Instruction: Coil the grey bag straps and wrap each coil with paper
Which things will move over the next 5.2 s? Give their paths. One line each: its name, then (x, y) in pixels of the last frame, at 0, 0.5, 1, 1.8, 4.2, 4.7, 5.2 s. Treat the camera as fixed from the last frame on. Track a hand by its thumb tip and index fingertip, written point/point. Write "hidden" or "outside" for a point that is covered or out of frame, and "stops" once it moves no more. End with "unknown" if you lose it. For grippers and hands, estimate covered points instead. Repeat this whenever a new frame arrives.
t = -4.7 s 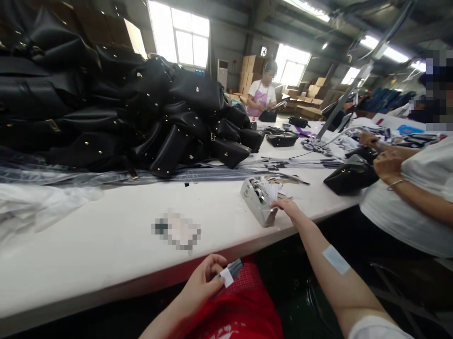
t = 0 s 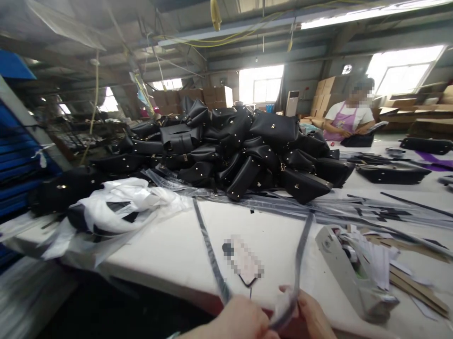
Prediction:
grey bag strap: (277, 318) outside outside outside hidden (277, 283) (297, 320)
left hand: (273, 332)/(258, 333) outside outside outside unknown

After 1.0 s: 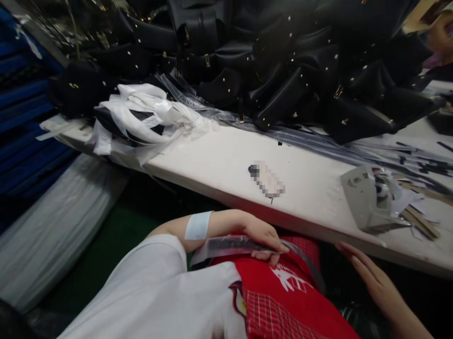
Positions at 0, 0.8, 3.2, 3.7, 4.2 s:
grey bag strap: (265, 248) (278, 247) hidden (313, 194) (316, 219)
right hand: (335, 250)/(323, 239) (303, 249)/(295, 248) (317, 237)/(310, 220) unknown

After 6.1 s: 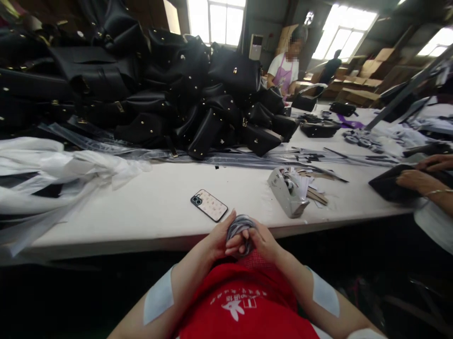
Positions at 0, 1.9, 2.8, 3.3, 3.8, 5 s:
grey bag strap: (241, 233) hidden (247, 278) (246, 276) (246, 276) (241, 279)
brown paper strip: hidden hidden (258, 194) (248, 200) (251, 200) (261, 197)
right hand: (251, 226)/(241, 232) (318, 191)/(320, 191) (263, 194)/(264, 197) (253, 206)/(254, 207) (257, 202)/(257, 204) (245, 264)/(247, 263)

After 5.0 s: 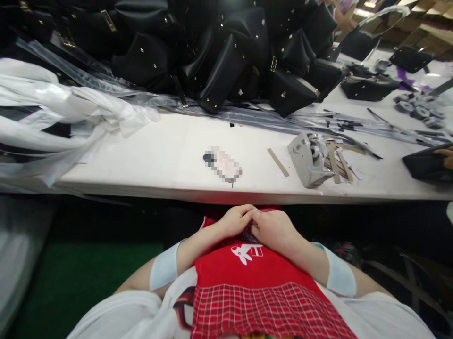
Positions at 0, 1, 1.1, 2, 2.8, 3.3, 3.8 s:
grey bag strap: (249, 233) (254, 232) (255, 231) (256, 228) (250, 213) (264, 209) hidden
white paper strip: hidden (259, 215) (259, 215) (259, 213) (255, 206) (258, 209) hidden
left hand: (255, 211)/(259, 216) (256, 220)/(256, 223) (256, 219)/(256, 224) (254, 220)/(253, 214) (258, 208)/(259, 201) (264, 212)/(260, 199) unknown
right hand: (255, 222)/(256, 221) (263, 203)/(262, 209) (263, 203)/(263, 209) (262, 206)/(258, 210) (265, 223)/(256, 207) (331, 165)/(321, 171) (325, 184)/(318, 191)

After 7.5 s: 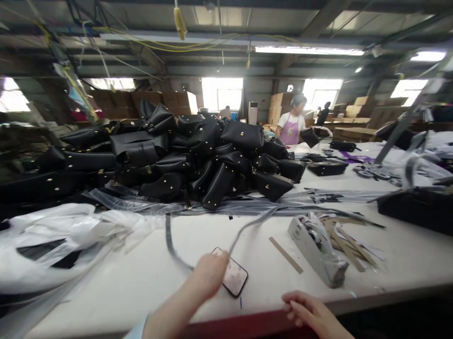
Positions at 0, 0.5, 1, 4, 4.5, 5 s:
grey bag strap: (216, 263) (243, 306) outside hidden hidden (285, 314)

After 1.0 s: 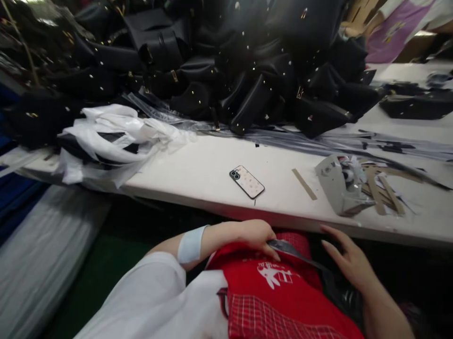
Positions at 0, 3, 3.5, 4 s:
grey bag strap: (283, 248) hidden hidden (289, 216)

